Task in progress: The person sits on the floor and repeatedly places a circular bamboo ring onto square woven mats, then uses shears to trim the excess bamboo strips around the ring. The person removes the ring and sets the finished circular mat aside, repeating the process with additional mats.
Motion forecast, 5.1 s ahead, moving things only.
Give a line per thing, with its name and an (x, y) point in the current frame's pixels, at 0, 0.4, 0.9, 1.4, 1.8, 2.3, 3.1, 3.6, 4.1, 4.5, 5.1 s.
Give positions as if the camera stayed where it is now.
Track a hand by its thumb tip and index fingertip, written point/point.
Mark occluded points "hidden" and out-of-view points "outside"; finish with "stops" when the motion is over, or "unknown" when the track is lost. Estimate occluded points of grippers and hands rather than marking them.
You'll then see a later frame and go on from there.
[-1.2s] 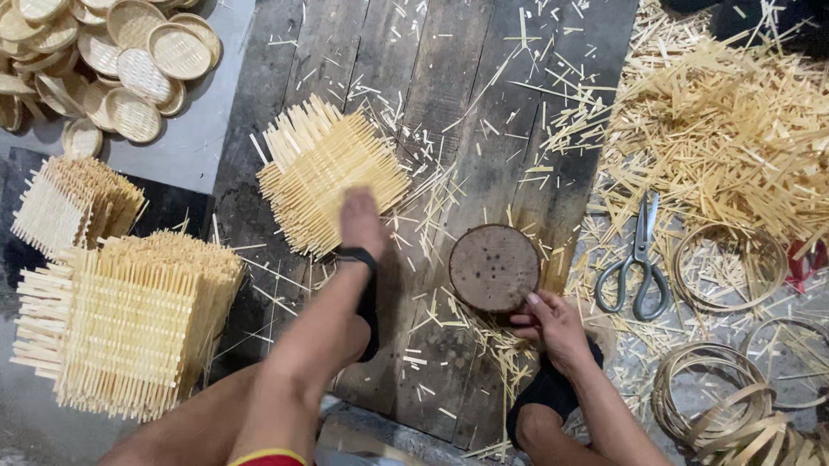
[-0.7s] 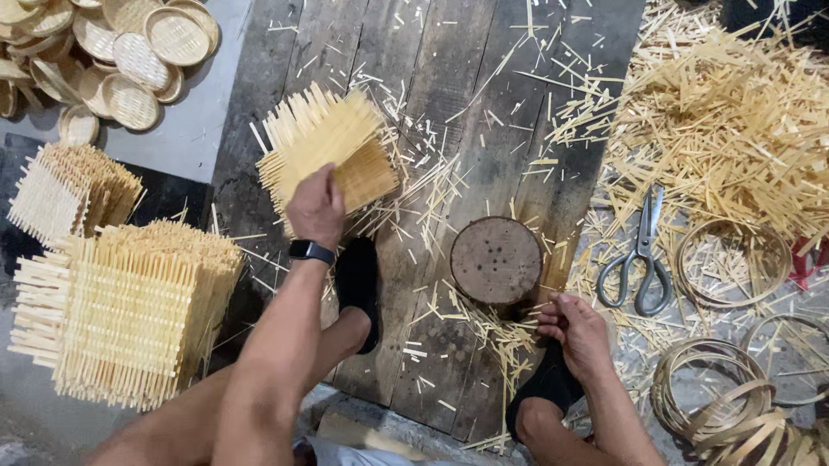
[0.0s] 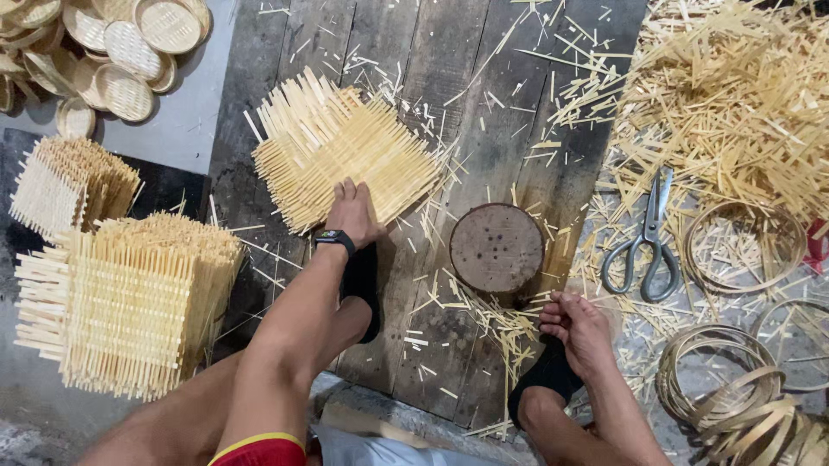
square woven bamboo mat: (356, 158) (360, 108) (508, 239) (510, 236) (529, 250) stops
pale bamboo ring: (716, 374) (716, 374) (716, 374) (716, 374) (716, 374) (698, 365) (601, 380) (586, 275) (573, 297) (569, 296) (678, 298)
left hand: (380, 232)/(358, 185) (363, 193)/(369, 161) (461, 248)/(438, 213) (455, 238)/(451, 221) (445, 221)/(415, 199) (528, 225)/(534, 220) (548, 252)/(552, 330) (499, 244)/(543, 268) (534, 288)/(538, 305) (496, 277)/(493, 296) (512, 246)/(525, 235)
right hand: (567, 296)/(554, 297) (577, 281)/(558, 281) (543, 269)/(549, 261) (581, 263)/(586, 259) (716, 290)/(725, 294) (722, 371)/(692, 346) (556, 341)/(565, 343) (728, 310)/(664, 290) (707, 330)/(654, 321) (690, 346)/(646, 360) (695, 287)/(687, 284)

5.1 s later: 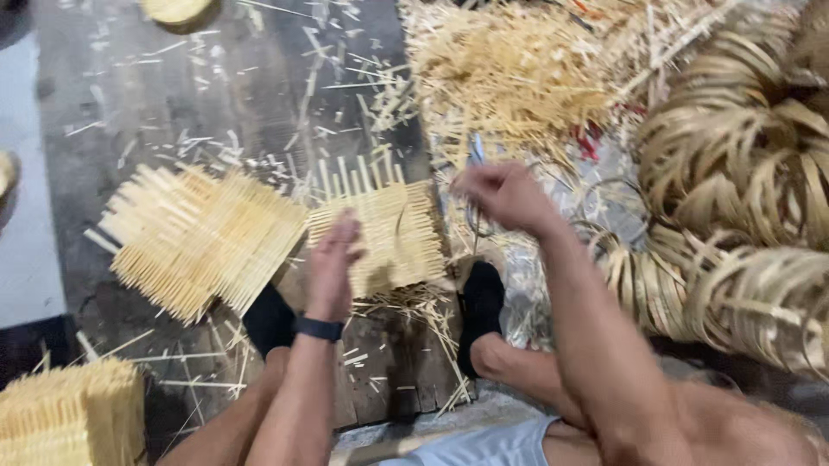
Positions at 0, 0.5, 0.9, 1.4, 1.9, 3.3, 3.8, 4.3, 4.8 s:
pale bamboo ring: (477, 214) (575, 262) stops
brown bamboo ring: (529, 188) (529, 188) (454, 262) (412, 289) (414, 306) (376, 253) (376, 255) (388, 254) (388, 260)
left hand: (346, 226)/(356, 217) (328, 241)/(331, 236) (331, 184)/(351, 192) (369, 227)/(371, 244) (343, 207)/(368, 252) (332, 258)/(324, 256) (335, 260)/(328, 260) (345, 263)/(335, 261) (345, 264)/(337, 263)
right hand: (464, 189)/(463, 192) (518, 221)/(524, 213) (447, 234)/(430, 236) (388, 239)/(400, 231) (364, 250)/(375, 241) (402, 229)/(407, 223) (409, 232)/(412, 224) (414, 234)/(419, 226) (406, 243)/(414, 224)

